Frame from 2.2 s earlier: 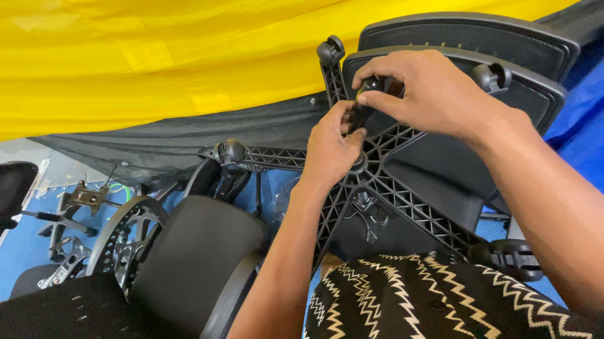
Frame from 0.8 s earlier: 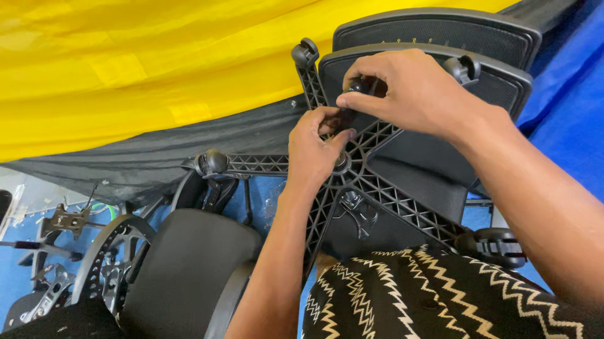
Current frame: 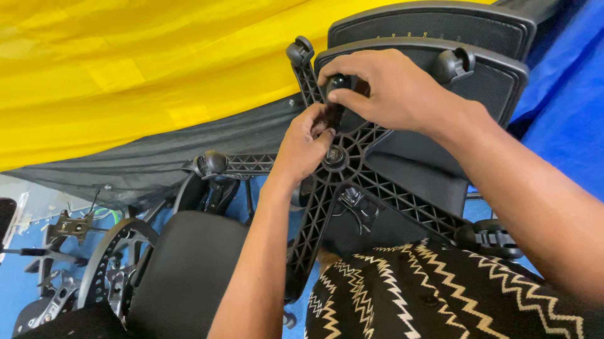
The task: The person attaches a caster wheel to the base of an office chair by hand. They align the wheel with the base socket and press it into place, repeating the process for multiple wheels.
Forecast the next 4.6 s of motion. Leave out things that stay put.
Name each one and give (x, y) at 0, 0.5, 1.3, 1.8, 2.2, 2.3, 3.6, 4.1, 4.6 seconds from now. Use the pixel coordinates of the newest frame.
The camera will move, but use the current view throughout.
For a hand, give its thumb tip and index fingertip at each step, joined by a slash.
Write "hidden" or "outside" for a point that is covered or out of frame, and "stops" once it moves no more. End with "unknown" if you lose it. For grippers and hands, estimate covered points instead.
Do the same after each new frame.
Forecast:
screwdriver with glossy black handle: (336, 98) (341, 98) (354, 102) (356, 115) (360, 107) (356, 112) (354, 101) (341, 104) (341, 106)
left hand: (335, 132)/(338, 116) (333, 132)/(336, 113) (344, 138)/(338, 120) (356, 139)/(343, 115) (350, 133)/(350, 113) (356, 137)/(347, 106) (347, 129)/(343, 108) (341, 131)/(330, 110) (344, 135)/(328, 119)
right hand: (332, 99)/(324, 79) (349, 105)/(333, 80) (341, 108)/(367, 96) (353, 109)/(369, 100) (364, 111)/(353, 91) (359, 102)/(370, 98) (352, 118)/(347, 73) (336, 119)/(348, 94) (324, 102)/(342, 99)

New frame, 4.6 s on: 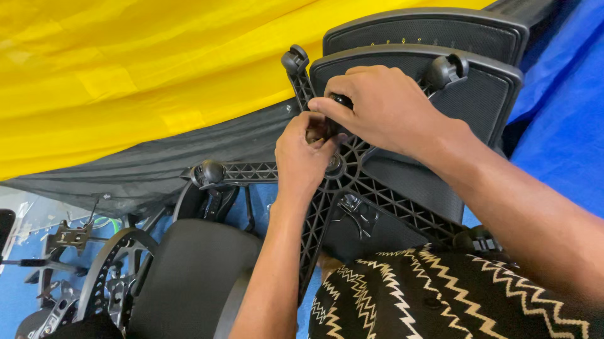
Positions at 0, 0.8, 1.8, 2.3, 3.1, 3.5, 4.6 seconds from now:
screwdriver with glossy black handle: (337, 109) (330, 110) (353, 111) (350, 106) (344, 130) (353, 130) (350, 131)
left hand: (340, 139)/(324, 123) (326, 138)/(319, 113) (339, 141)/(336, 119) (338, 139)/(338, 115) (343, 150)/(333, 130) (343, 147)/(342, 127) (351, 152)/(339, 131)
right hand: (320, 106)/(338, 103) (343, 117)/(310, 86) (348, 125)/(336, 90) (347, 122)/(339, 79) (344, 130)/(354, 122) (367, 139)/(351, 123) (351, 132)/(367, 127)

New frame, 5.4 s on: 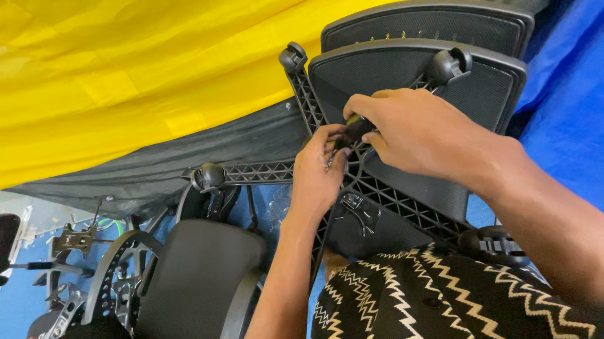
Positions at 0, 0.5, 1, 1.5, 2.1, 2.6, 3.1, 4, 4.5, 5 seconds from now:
screwdriver with glossy black handle: (355, 130) (351, 125) (360, 126) (343, 113) (333, 125) (334, 138) (333, 145) (326, 148) (330, 152) (341, 155)
left hand: (349, 151)/(344, 129) (348, 151)/(339, 129) (348, 151)/(343, 127) (359, 157)/(354, 141) (350, 162)/(345, 148) (342, 163)/(328, 144) (344, 165)/(322, 137) (334, 162)/(323, 140) (337, 159)/(328, 126) (345, 162)/(331, 141)
right hand: (358, 140)/(348, 113) (352, 140)/(366, 123) (355, 141)/(359, 121) (338, 125)/(337, 92) (333, 140)/(329, 110) (327, 152)/(337, 126) (324, 168)/(314, 138) (336, 174)/(328, 162) (336, 177)/(332, 158) (341, 179)/(349, 166)

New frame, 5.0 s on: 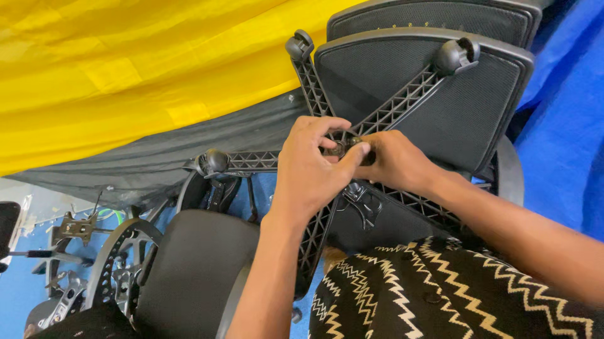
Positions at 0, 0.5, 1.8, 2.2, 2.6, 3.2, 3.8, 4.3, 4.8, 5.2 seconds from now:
screwdriver with glossy black handle: (352, 145) (342, 139) (352, 144) (357, 143) (354, 139) (347, 144) (343, 148) (347, 147) (340, 147) (346, 152)
left hand: (358, 151)/(344, 130) (353, 134)/(340, 113) (345, 143)/(352, 122) (353, 148)/(351, 135) (354, 153)/(341, 133) (350, 148)/(348, 126) (338, 150)/(355, 130) (348, 152)/(356, 127) (340, 152)/(348, 128) (350, 158)/(360, 133)
right hand: (351, 170)/(358, 158) (345, 162)/(343, 153) (350, 172)/(343, 147) (346, 170)/(351, 150) (349, 164)/(349, 150) (348, 172)/(341, 148) (350, 163)/(336, 146) (346, 170)/(341, 156) (345, 163)/(332, 147) (348, 174)/(344, 164)

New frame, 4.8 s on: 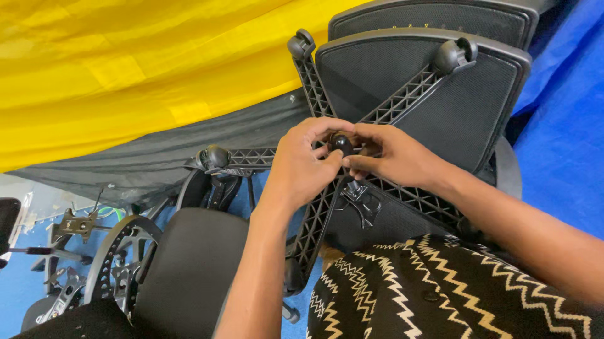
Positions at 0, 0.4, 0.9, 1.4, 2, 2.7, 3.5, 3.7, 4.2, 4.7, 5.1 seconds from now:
screwdriver with glossy black handle: (341, 146) (347, 151) (347, 141) (346, 144) (350, 142) (350, 139) (351, 144) (354, 141) (352, 144) (349, 144) (346, 144)
left hand: (341, 151)/(350, 127) (351, 157)/(361, 132) (355, 146)/(347, 123) (352, 138)/(333, 130) (350, 149)/(342, 139) (360, 146)/(358, 121) (356, 145)/(357, 120) (364, 153)/(352, 131) (360, 149)/(350, 134) (363, 149)/(352, 133) (353, 151)/(353, 117)
right hand: (345, 163)/(333, 146) (348, 174)/(345, 164) (352, 165)/(340, 154) (353, 166)/(342, 150) (348, 171)/(343, 163) (352, 166)/(343, 158) (352, 167)/(345, 154) (348, 159)/(359, 137) (351, 167)/(357, 148) (353, 165)/(351, 147) (354, 166)/(344, 154)

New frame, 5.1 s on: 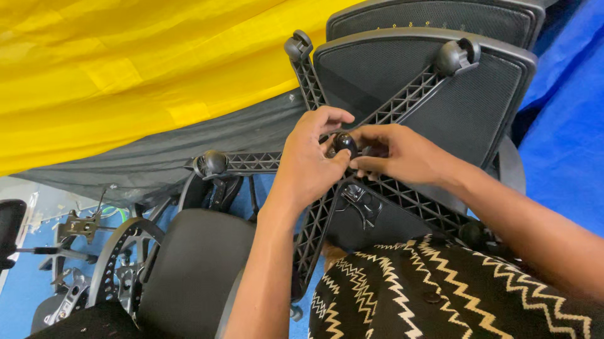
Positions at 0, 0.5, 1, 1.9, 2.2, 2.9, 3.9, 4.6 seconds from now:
screwdriver with glossy black handle: (344, 145) (349, 143) (348, 140) (346, 141) (343, 142) (344, 142) (355, 148) (357, 149)
left hand: (351, 152)/(351, 118) (351, 145)/(349, 126) (354, 146)/(345, 123) (350, 145)/(351, 125) (334, 143)/(346, 123) (338, 144)/(345, 126) (360, 152)/(354, 127) (367, 157)/(357, 136)
right hand: (353, 167)/(343, 155) (350, 167)/(344, 147) (351, 163)/(346, 143) (351, 162)/(349, 147) (358, 159)/(345, 140) (361, 158)/(345, 142) (352, 172)/(358, 153) (353, 174)/(354, 152)

